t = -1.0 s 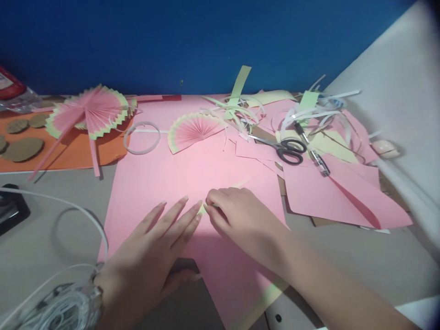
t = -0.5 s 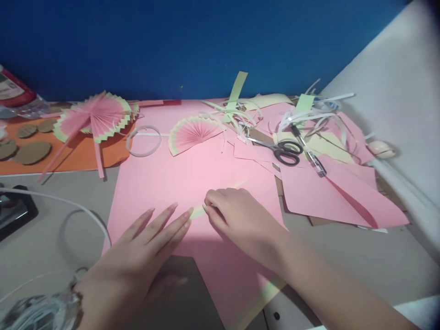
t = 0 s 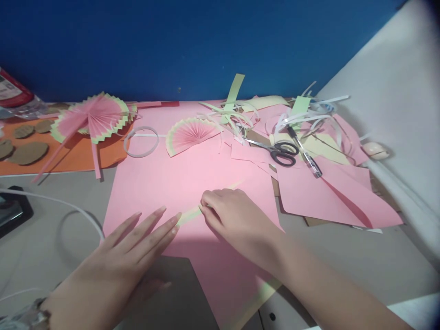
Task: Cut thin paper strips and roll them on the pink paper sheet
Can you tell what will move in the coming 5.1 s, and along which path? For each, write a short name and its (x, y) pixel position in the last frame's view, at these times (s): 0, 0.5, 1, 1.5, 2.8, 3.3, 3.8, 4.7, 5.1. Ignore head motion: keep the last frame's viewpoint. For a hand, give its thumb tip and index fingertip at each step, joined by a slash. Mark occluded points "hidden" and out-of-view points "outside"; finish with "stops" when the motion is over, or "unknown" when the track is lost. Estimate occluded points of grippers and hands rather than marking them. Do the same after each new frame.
thin light green paper strip: (201, 210) (200, 211) (200, 210) (205, 208) (194, 214) stops
left hand: (164, 266)/(179, 230) (184, 251)/(193, 224) (191, 270)/(190, 219) (195, 272)/(190, 218) (193, 281)/(191, 224) (196, 289)/(187, 228) (197, 284)/(191, 225) (199, 278)/(196, 219) (197, 275)/(193, 220)
right hand: (209, 206)/(216, 218) (207, 207)/(215, 217) (210, 203)/(218, 215) (216, 203)/(222, 207) (203, 211)/(205, 219) (203, 211)/(205, 218) (202, 211)/(204, 217) (201, 210)/(203, 215) (199, 210)/(203, 216)

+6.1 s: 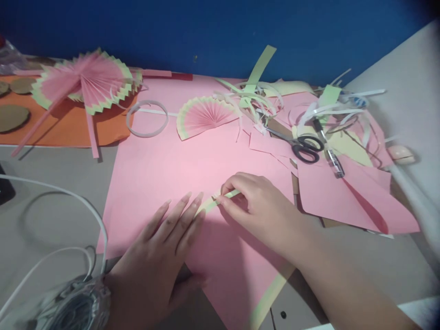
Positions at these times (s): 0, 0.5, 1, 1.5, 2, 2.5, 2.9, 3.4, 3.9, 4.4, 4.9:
thin light green paper strip: (209, 204) (208, 204) (210, 201) (210, 201) (209, 203) (209, 203) (213, 200) (215, 198) (214, 199) (215, 199) (213, 202)
left hand: (208, 272)/(206, 213) (209, 272)/(207, 214) (216, 259)/(216, 205) (212, 257)/(215, 205) (215, 258)/(216, 206) (215, 257)/(217, 205) (215, 257)/(217, 207) (214, 256)/(217, 205) (211, 252)/(216, 205) (230, 250)/(225, 197) (196, 269)/(203, 215)
right hand: (224, 193)/(228, 200) (225, 191)/(228, 200) (222, 193)/(225, 200) (224, 192)/(225, 200) (223, 192)/(226, 200) (224, 192)/(227, 192) (233, 187)/(236, 192) stops

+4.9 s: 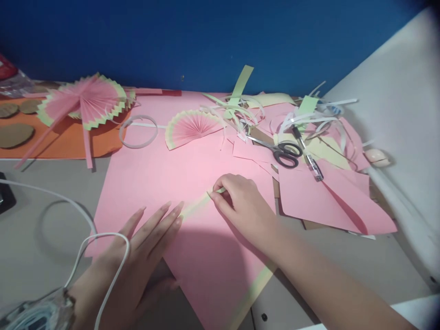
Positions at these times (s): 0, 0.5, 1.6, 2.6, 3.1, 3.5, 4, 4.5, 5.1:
thin light green paper strip: (196, 206) (198, 203) (188, 212) stops
left hand: (179, 272)/(185, 219) (206, 251)/(208, 200) (147, 310)/(155, 245) (147, 280)/(167, 241) unknown

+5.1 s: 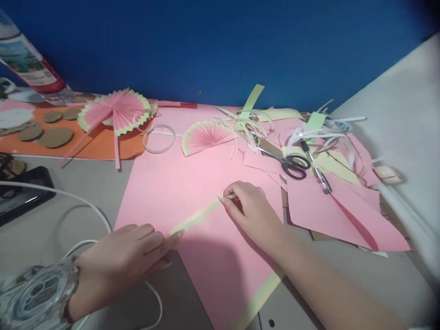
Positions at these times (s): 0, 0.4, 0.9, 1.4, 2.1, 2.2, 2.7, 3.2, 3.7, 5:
thin light green paper strip: (203, 213) (202, 212) (202, 212) (203, 212) (216, 206) stops
left hand: (164, 257)/(175, 237) (163, 259)/(178, 236) (161, 257)/(177, 237) (176, 244)/(185, 242) (224, 254)/(228, 206) (223, 255)/(229, 207) (225, 255)/(229, 208) (223, 256)/(226, 210) (222, 256)/(225, 216) (222, 251)/(227, 212)
right hand: (225, 197)/(227, 202) (225, 197)/(227, 202) (225, 197)/(228, 203) (226, 197)/(228, 202) (235, 193)/(233, 199) (235, 193)/(233, 198) (234, 195)/(235, 200) (231, 193)/(232, 198) (230, 192)/(230, 197) (239, 187)/(240, 191)

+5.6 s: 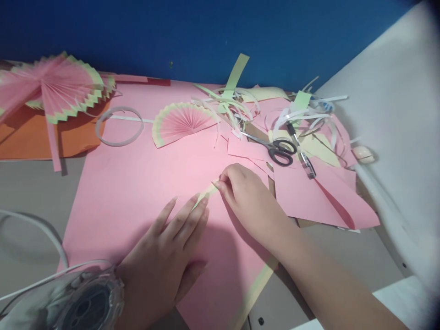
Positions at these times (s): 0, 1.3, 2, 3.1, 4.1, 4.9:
left hand: (207, 257)/(211, 210) (214, 270)/(215, 212) (211, 272)/(215, 213) (210, 263)/(213, 212) (206, 281)/(228, 239) (208, 283)/(227, 239)
right hand: (222, 181)/(224, 188) (224, 180)/(227, 188) (223, 180)/(227, 188) (224, 185)/(215, 168) stops

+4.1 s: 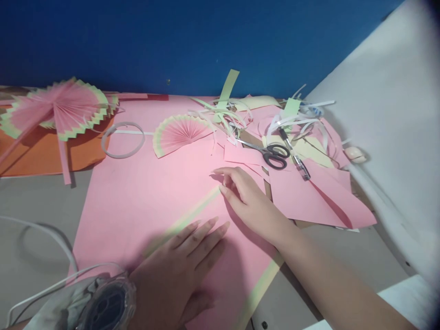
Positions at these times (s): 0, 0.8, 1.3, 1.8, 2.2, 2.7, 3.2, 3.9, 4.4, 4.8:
pink paper sheet with green border: (220, 253) (220, 253) (218, 261) (203, 258) (203, 251) (201, 228) (201, 224) (205, 220) (203, 227) (199, 228)
thin light green paper strip: (193, 212) (193, 213) (184, 220) (187, 209) (188, 205) (194, 173) (195, 170) (198, 167) (195, 174) (193, 173)
left hand: (209, 286)/(228, 243) (211, 288)/(228, 244) (214, 283)/(232, 263) (189, 211)/(169, 228) (186, 208)/(162, 226) (163, 178)/(154, 193) (144, 168)/(148, 185) (160, 179)/(150, 201) (163, 180)/(155, 196) (160, 179)/(148, 195)
right hand: (225, 187)/(213, 175) (226, 189)/(213, 176) (217, 195)/(223, 197) (220, 187)/(221, 198) (216, 188)/(213, 198) (240, 163)/(240, 175) (244, 161)/(248, 175) (246, 159)/(251, 175) (244, 161)/(248, 178) (244, 162)/(247, 179)

